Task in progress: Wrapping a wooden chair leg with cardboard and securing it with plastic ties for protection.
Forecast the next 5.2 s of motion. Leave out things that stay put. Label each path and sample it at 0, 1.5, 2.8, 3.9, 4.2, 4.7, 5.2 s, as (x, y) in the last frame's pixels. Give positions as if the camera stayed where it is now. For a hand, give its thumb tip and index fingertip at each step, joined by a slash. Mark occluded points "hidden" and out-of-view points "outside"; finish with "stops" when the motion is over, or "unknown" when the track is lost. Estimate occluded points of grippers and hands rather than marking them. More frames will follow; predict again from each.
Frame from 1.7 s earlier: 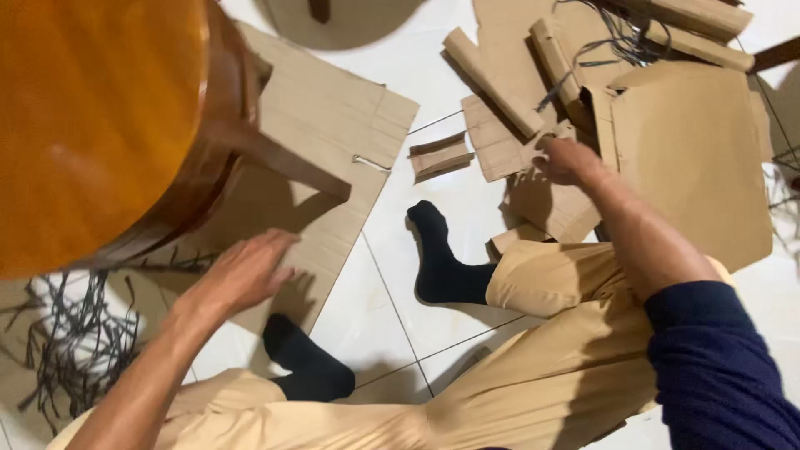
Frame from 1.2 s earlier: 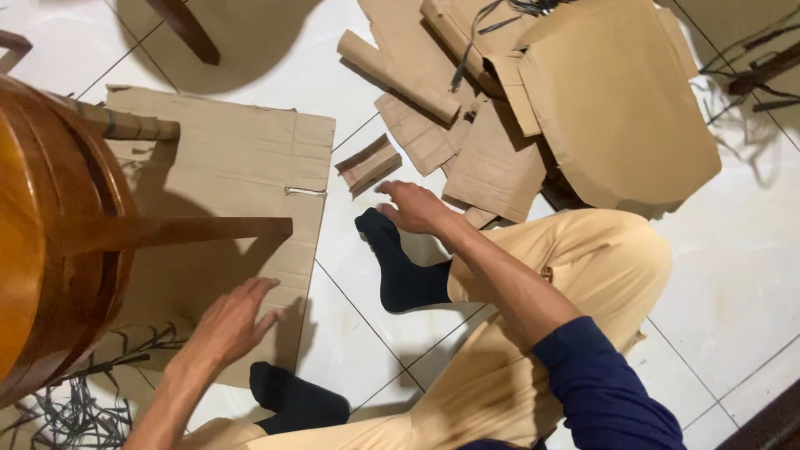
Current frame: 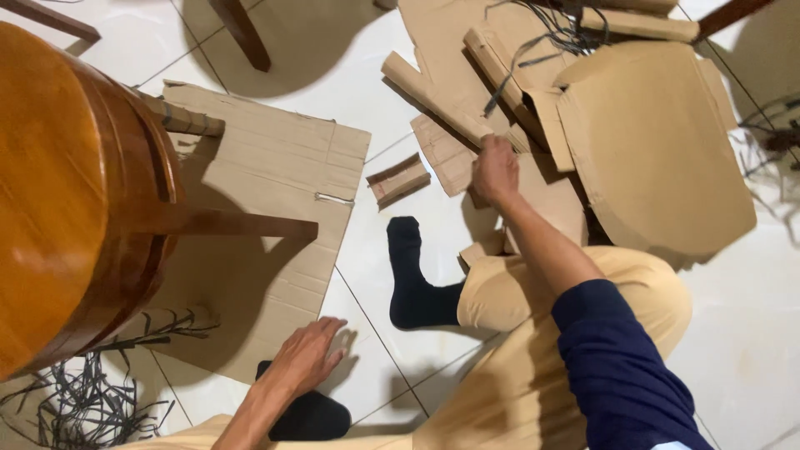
rolled cardboard sleeve: (502, 85) (509, 101) (275, 405) (308, 306) (263, 233) (259, 230) (245, 226)
left hand: (338, 355)/(342, 324) (351, 367)/(344, 339) (284, 416)/(284, 368) (302, 330)/(282, 333) (265, 257)/(266, 259) (263, 249)/(279, 258) outside/(34, 371)
right hand: (481, 158)/(484, 144) (515, 113)/(546, 99) (339, 410)/(330, 355) (335, 287)/(334, 256) (299, 210)/(288, 174) (257, 244)/(265, 193) (235, 238)/(242, 194)

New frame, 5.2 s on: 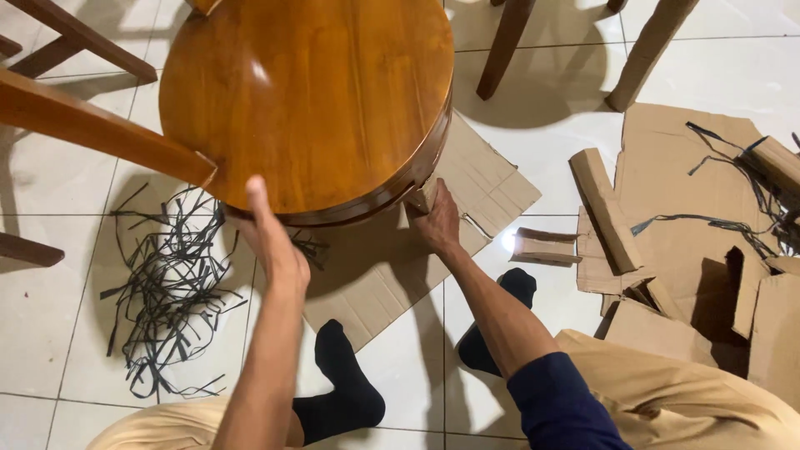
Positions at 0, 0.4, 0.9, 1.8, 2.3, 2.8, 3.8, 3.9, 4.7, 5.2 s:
round wooden chair: (306, 95) (311, 92) (312, 115) (290, 81) stops
rolled cardboard sleeve: (425, 204) (417, 210) (416, 248) (399, 241) (405, 246) (429, 238) (402, 214) (401, 214) (377, 243) (410, 251)
left hand: (256, 177)/(235, 213) (259, 166)/(212, 175) (243, 190)/(207, 177) (374, 248)/(350, 236) (434, 241)/(414, 236) (433, 243)/(430, 230) (427, 199)/(409, 192) (420, 189)/(408, 196) (361, 219)/(362, 230) (420, 246)/(419, 241)
right hand: (406, 207)/(430, 179) (400, 211)/(422, 200) (394, 241)/(416, 232) (374, 240)/(388, 219) (384, 270)/(415, 241) (450, 224)/(442, 219) (421, 213)/(413, 199) (428, 227)/(420, 224) (350, 268)/(377, 232) (373, 238)/(378, 227)

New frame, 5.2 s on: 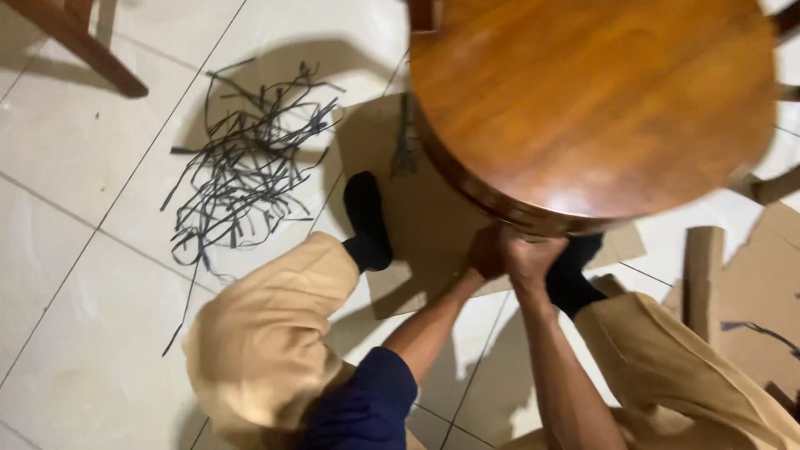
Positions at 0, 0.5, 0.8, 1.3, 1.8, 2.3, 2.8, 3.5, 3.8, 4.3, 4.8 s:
rolled cardboard sleeve: (519, 240) (510, 239) (487, 226) (476, 206) (498, 208) (464, 237) (494, 242) (471, 239) (529, 235) stops
left hand: (515, 238)/(512, 233) (506, 255)/(500, 238) (501, 255)/(498, 239) (493, 244)/(486, 231) (479, 232)/(467, 225) (480, 230)/(464, 226) (501, 242)/(491, 224) (499, 240)/(477, 247) (547, 247)/(534, 228) (549, 251)/(539, 242) (381, 202)/(389, 188)
right hand: (511, 214)/(526, 206) (520, 208)/(529, 213) (495, 202)/(511, 193) (492, 199)/(492, 215) (519, 219)/(524, 221) outside (660, 342)/(684, 338) (665, 338)/(689, 328) (723, 269)/(716, 250) (553, 251)/(557, 246) (568, 249)/(578, 246)

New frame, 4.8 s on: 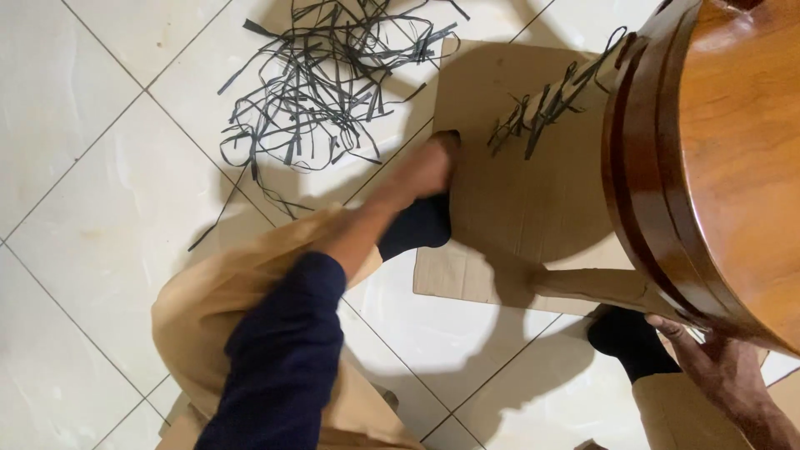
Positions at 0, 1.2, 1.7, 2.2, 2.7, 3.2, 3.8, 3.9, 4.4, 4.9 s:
rolled cardboard sleeve: (606, 288) (649, 290) (629, 310) (628, 313) (616, 296) (621, 293) (603, 299) (604, 304) (630, 323) (630, 321)
black plastic tie: hidden (362, 203) (495, 378) (638, 285) (628, 269) (642, 272) (653, 303) (659, 306) (685, 343) (672, 362)
left hand: (439, 172)/(453, 158) (386, 199)/(405, 195) (513, 375)/(520, 370) (669, 315)/(588, 283) (632, 279)/(612, 269) (646, 291)/(609, 246) (629, 297)/(601, 256) (635, 305)/(607, 261) (659, 320)/(595, 304) (653, 318)/(607, 307)
right hand: (656, 325)/(668, 321) (686, 299)/(701, 276) (661, 308)/(674, 286) (658, 311)/(673, 293) (719, 284)/(695, 253) (721, 277)/(707, 255) (680, 343)/(676, 332) (669, 342)/(673, 337) (678, 362)/(678, 361) (674, 356)/(673, 364)

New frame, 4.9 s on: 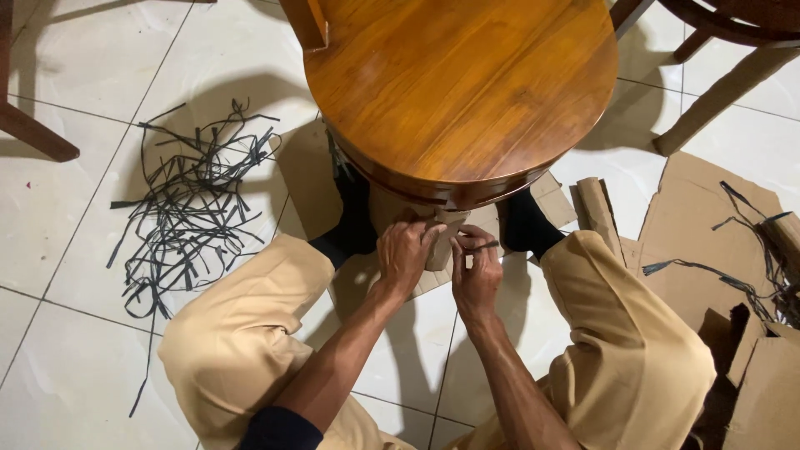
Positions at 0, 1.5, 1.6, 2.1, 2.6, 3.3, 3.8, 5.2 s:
rolled cardboard sleeve: (441, 240) (445, 224) stops
black plastic tie: (465, 245) (442, 234) (442, 235) (441, 237) (444, 235) (450, 231) (442, 234) (443, 218)
left hand: (442, 227)/(425, 240) (439, 229)/(437, 230) (438, 228)/(434, 231) (432, 245)/(434, 239) (442, 240)/(440, 241) (450, 231)/(447, 234) (446, 236)/(444, 237) (405, 215)/(409, 219)
right hand: (451, 237)/(456, 243) (448, 240)/(441, 239) (445, 240)/(439, 237) (445, 238)/(440, 236) (451, 234)/(446, 233) (460, 234)/(455, 231) (458, 237)/(452, 237) (491, 194)/(490, 197)

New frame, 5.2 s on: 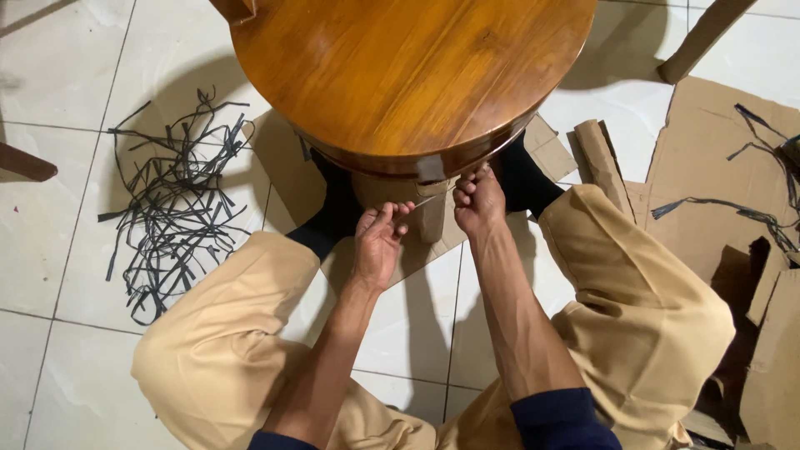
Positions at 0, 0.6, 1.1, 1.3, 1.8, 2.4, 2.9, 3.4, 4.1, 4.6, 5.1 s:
black plastic tie: (431, 199) (444, 196) (448, 201) (452, 202) (447, 198) (447, 204) (448, 204) (453, 210) (460, 201) stops
left hand: (387, 202)/(393, 206) (437, 213)/(435, 209) (440, 211)/(439, 217) (448, 214)/(448, 219) (445, 205)/(445, 206) (443, 204)/(444, 202) (444, 203)/(445, 205) (443, 202)/(445, 204) (445, 205)/(443, 201) (452, 207)/(443, 201) (455, 211)/(453, 204)
right hand: (483, 164)/(481, 168) (489, 163)/(479, 163) (486, 164)/(474, 164) (479, 164)/(475, 165) (457, 197)/(459, 192) (456, 217)/(458, 217) (459, 227)/(456, 230) (448, 219)/(443, 222) (455, 206)/(453, 209) (459, 199)/(452, 208) (460, 200)/(457, 211)

